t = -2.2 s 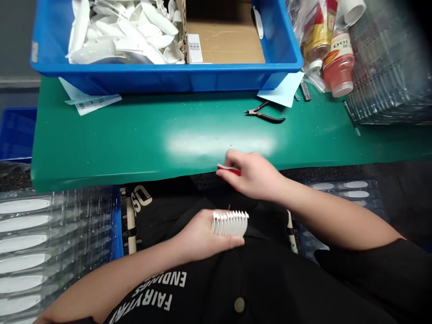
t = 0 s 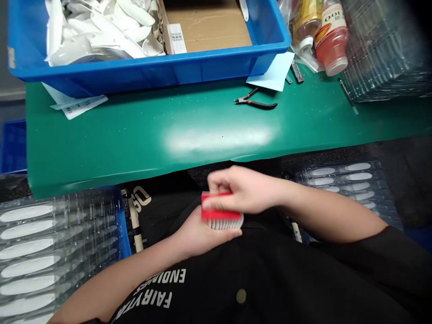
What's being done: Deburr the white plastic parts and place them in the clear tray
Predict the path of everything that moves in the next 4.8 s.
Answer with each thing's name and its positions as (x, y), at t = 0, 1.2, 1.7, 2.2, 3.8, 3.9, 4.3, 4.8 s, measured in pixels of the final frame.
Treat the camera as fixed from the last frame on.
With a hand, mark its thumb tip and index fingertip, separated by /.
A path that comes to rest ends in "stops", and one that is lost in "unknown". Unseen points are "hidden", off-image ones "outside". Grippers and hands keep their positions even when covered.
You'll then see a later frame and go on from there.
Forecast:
stack of white plastic parts: (224, 222) (230, 225) (227, 224) (228, 218) (239, 180) (237, 188) (165, 75) (163, 91)
red sanding pad: (221, 207) (222, 179) (235, 199) (249, 145) (239, 110) stops
left hand: (244, 237)/(240, 222) (246, 237)/(241, 217) (244, 237)/(240, 218) (246, 237)/(242, 217) (238, 212)/(276, 140) (242, 209)/(282, 165) (204, 91)/(205, 91) (179, 80)/(183, 92)
right hand: (208, 202)/(225, 193) (205, 192)/(222, 186) (219, 191)/(236, 186) (243, 133)/(253, 138) unknown

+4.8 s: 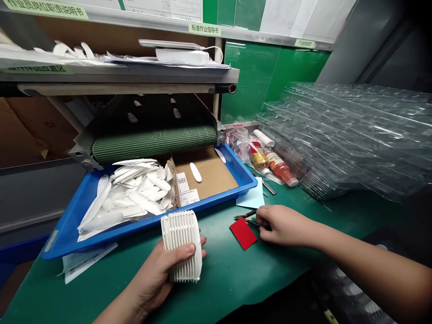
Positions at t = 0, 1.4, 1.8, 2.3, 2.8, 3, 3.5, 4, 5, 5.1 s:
small cutting pliers: (251, 218) (215, 242) (215, 242) (213, 242) (212, 237) (212, 239) (210, 242) (212, 232) (210, 234) (213, 231)
left hand: (197, 243)/(195, 229) (202, 247)/(200, 246) (201, 247)/(199, 245) (201, 247)/(199, 243) (199, 246)/(197, 238) (200, 246)/(199, 244) (202, 249)/(195, 238) stops
right hand: (264, 228)/(265, 227) (219, 243)/(209, 232) (219, 244)/(208, 232) (212, 245)/(206, 233) (213, 239)/(204, 225) (212, 242)/(204, 228) (212, 244)/(205, 231) (212, 235)/(204, 221) (209, 236)/(203, 224) (210, 233)/(204, 220)

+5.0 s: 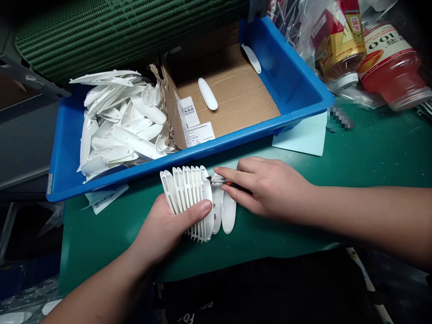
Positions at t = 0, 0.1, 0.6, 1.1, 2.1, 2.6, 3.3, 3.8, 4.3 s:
small cutting pliers: (227, 182) (231, 179) (225, 190) (224, 189) (224, 190) (221, 190) (222, 191) (220, 193) (226, 185)
left hand: (208, 204)/(206, 187) (208, 203)/(206, 185) (211, 203)/(210, 193) (211, 202)/(208, 191) (213, 200)/(205, 192) (216, 200)/(208, 200) (216, 197)/(204, 191) (216, 197)/(206, 205) (211, 190)/(205, 182)
right hand: (225, 188)/(216, 171) (227, 185)/(217, 166) (224, 198)/(213, 177) (223, 197)/(214, 176) (223, 199)/(211, 177) (223, 199)/(213, 181) (222, 198)/(210, 177) (221, 200)/(211, 180) (224, 193)/(213, 170)

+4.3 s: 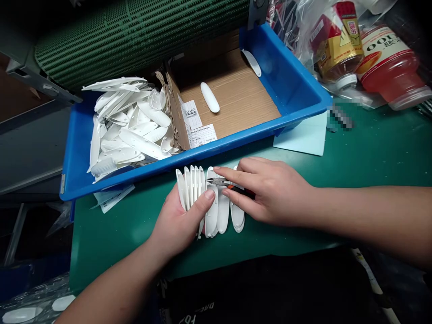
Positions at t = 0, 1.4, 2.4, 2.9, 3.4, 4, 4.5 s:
small cutting pliers: (228, 184) (229, 180) (223, 192) (228, 186) (236, 180) (235, 176) (234, 181)
left hand: (215, 189)/(208, 182) (213, 189)/(212, 184) (219, 198)/(203, 190) (219, 194)/(208, 184) (210, 181)/(208, 175) (214, 188)/(209, 171) (221, 191)/(212, 175)
right hand: (227, 192)/(216, 170) (226, 186)/(216, 165) (224, 198)/(216, 178) (225, 194)/(215, 173) (235, 189)/(229, 171) (235, 186)/(232, 173) (232, 190)/(227, 177)

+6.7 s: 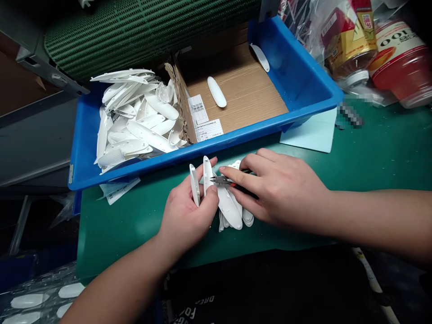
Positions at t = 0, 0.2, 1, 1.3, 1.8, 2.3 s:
small cutting pliers: (230, 183) (228, 182) (241, 166) (240, 174) (229, 184) (232, 177)
right hand: (233, 188)/(223, 170) (232, 189)/(225, 174) (239, 173)/(227, 155) (237, 181)/(225, 162) (231, 191)/(222, 173) (232, 186)/(222, 168)

